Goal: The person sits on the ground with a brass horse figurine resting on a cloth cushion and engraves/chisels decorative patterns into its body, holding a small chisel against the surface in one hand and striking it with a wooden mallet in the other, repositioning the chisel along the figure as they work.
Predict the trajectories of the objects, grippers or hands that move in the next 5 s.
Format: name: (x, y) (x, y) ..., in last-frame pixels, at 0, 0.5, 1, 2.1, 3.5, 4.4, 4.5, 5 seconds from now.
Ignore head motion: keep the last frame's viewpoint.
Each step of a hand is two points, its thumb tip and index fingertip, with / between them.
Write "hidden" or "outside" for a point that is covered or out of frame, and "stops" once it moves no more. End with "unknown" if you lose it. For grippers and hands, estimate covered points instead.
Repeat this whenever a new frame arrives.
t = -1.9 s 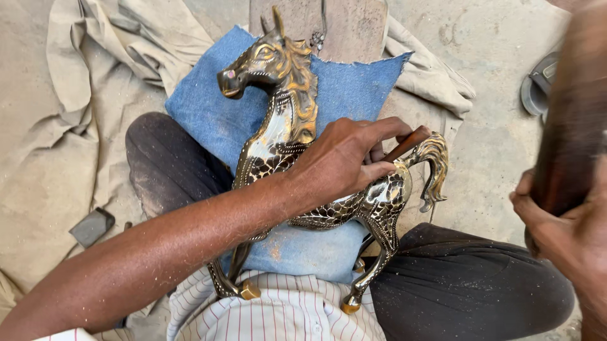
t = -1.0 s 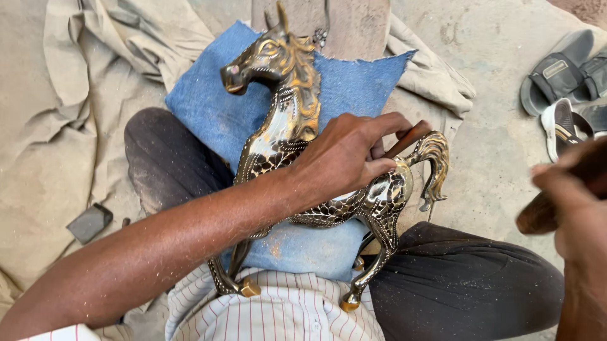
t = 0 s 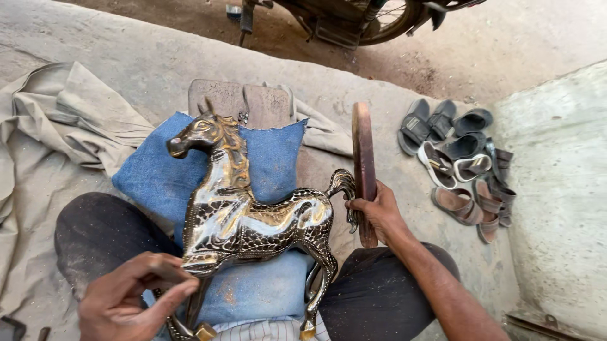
brass horse figurine: (256, 225) (231, 232) (233, 232) (220, 238) stops
small chisel: (173, 273) (105, 231) (122, 222) (268, 214) (272, 201) stops
wooden mallet stick: (364, 173) (325, 184) (332, 189) (389, 207) (345, 174) (339, 156) (345, 153) (349, 182)
left hand: (186, 282)/(174, 258) (127, 236)/(109, 225) (147, 235)/(132, 215) (268, 235)/(272, 207) (273, 225)/(270, 188) (273, 226)/(273, 187) stops
right hand: (347, 201)/(352, 186) (338, 223)/(353, 207) (344, 227)/(360, 214) (366, 212)/(374, 194) (373, 204)/(364, 182) (368, 199)/(364, 177) (364, 195)/(364, 174) (381, 208)/(374, 192)

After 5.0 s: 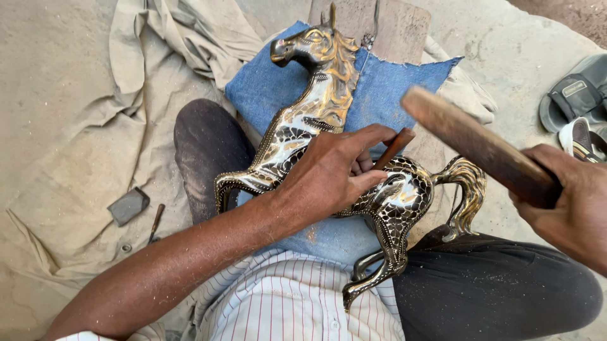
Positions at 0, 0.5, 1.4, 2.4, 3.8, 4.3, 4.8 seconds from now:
small chisel: (393, 150) (398, 151) (400, 156) (407, 161) (409, 158) (410, 162) (413, 161)
wooden mallet stick: (482, 148) (528, 142) (580, 227) (478, 165) (563, 157) (512, 186) (568, 174)
left hand: (384, 177)/(397, 135) (388, 177)/(403, 134) (387, 184)/(406, 139) (391, 189)/(415, 146) (394, 189)/(420, 146) stops
right hand: (518, 191)/(516, 168) (528, 199)/(541, 198) (541, 212)/(555, 202) (483, 224)/(493, 164) (514, 229)/(531, 200) (517, 230)/(529, 197) (571, 196)/(551, 200)

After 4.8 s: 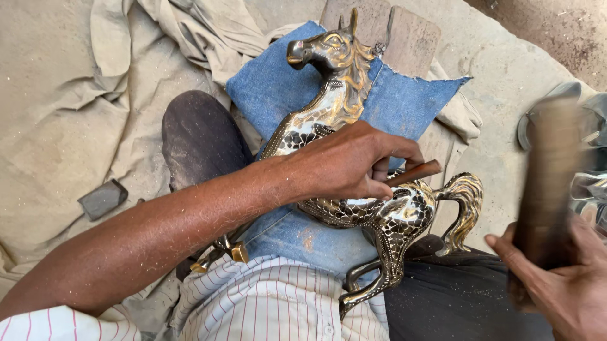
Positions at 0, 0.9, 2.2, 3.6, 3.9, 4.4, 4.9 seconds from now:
small chisel: (413, 174) (407, 164) (408, 172) (403, 162) (405, 167) stops
wooden mallet stick: (548, 194) (559, 235) (553, 184) (547, 191) (496, 181) (487, 187) (552, 221)
left hand: (388, 198)/(420, 161) (391, 192)/(411, 155) (389, 198)/(413, 163) (388, 191)/(409, 154) (387, 196)/(409, 162) stops
right hand: (550, 216)/(530, 217) (522, 242)/(545, 219) (496, 235)/(519, 209) (489, 235)/(502, 230) (493, 238)/(504, 222) (489, 240)/(498, 226) (504, 227)/(512, 228)

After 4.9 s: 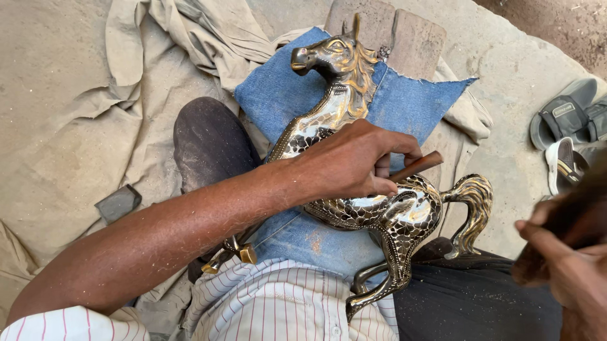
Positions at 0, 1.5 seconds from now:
wooden mallet stick: (569, 223) (519, 186)
right hand: (518, 230)/(526, 230) (508, 242)/(515, 221)

